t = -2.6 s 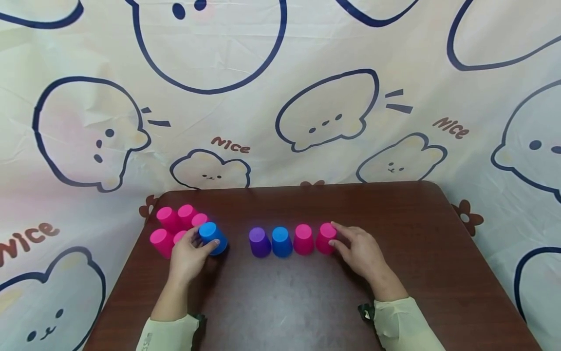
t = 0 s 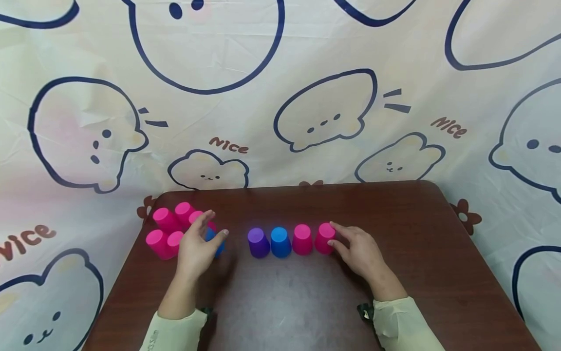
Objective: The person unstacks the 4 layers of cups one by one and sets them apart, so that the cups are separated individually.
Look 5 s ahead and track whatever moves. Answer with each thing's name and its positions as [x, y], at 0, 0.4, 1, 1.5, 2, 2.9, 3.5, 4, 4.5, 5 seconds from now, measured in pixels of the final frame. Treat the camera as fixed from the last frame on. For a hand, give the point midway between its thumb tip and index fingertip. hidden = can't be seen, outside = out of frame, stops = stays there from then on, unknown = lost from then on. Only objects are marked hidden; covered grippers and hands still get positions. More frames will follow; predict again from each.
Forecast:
purple plastic cup: [258, 243] [258, 243] [258, 243] [259, 243] [257, 243] [247, 244] [236, 246] [218, 249] [201, 259] [195, 268]
left hand: [214, 221] [229, 223] [246, 227] [254, 232] [252, 234] [240, 233] [228, 236] [209, 239] [190, 248] [185, 259]

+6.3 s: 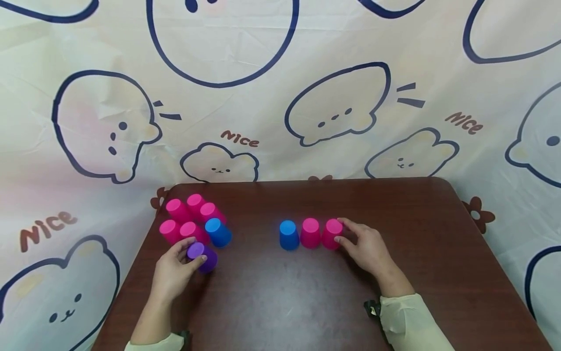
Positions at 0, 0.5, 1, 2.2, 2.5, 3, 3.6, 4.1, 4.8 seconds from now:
purple plastic cup: [202, 256] [189, 257] stops
blue plastic cup: [288, 235] [288, 235] [288, 235] [289, 235] [288, 235] [286, 235] [267, 239] [247, 248] [221, 254]
left hand: [193, 247] [201, 234] [246, 227] [287, 227] [288, 229] [286, 228] [265, 229] [245, 238] [221, 242]

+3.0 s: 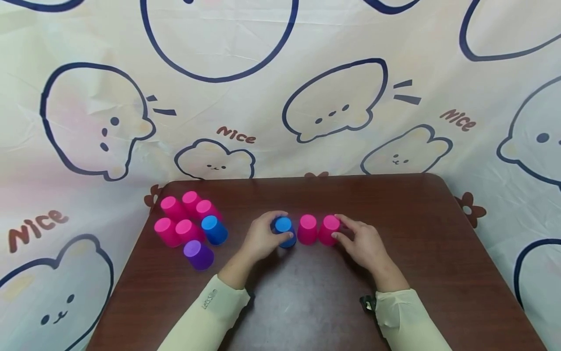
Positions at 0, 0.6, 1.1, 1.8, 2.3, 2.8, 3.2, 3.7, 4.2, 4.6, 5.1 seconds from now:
blue plastic cup: [284, 232] [265, 236] [246, 245] [220, 252] [213, 255] [211, 256] [208, 256] [206, 256] stops
left hand: [283, 224] [263, 226] [243, 235] [218, 239] [212, 241] [209, 243] [207, 243] [203, 239] [207, 231] [224, 228] [251, 225]

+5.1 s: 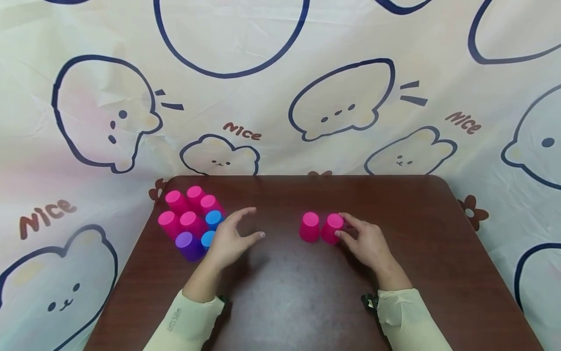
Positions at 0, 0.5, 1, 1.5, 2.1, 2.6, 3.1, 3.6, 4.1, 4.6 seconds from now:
purple plastic cup: [189, 246] [189, 246] [189, 246] [189, 246] [189, 246] [189, 246] [189, 246] [189, 246] [181, 248] [175, 246]
blue plastic cup: [209, 241] [209, 241] [209, 241] [209, 241] [209, 241] [209, 241] [209, 241] [209, 241] [199, 244] [194, 242]
pink plastic cup: [309, 226] [309, 226] [310, 226] [306, 228] [291, 226] [274, 229] [257, 234] [244, 242] [234, 246] [227, 244]
left hand: [254, 221] [291, 221] [306, 222] [302, 222] [285, 220] [268, 223] [249, 228] [236, 236] [224, 240] [218, 239]

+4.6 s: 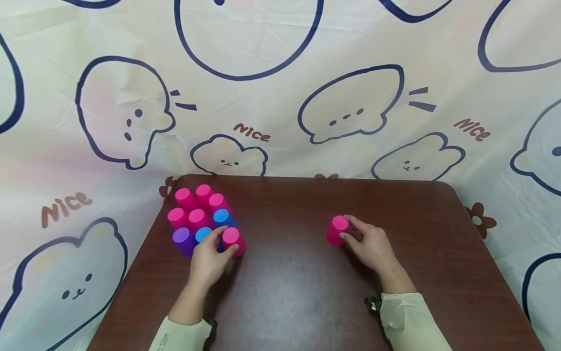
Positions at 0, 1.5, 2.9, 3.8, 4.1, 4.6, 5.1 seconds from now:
pink plastic cup: [337, 230] [338, 230] [294, 219] [261, 221] [252, 223] [247, 227] [247, 229]
left hand: [225, 237] [218, 237] [213, 242] [214, 243] unknown
right hand: [338, 226] [338, 227] [292, 217] [259, 218] [250, 220] [245, 224] unknown

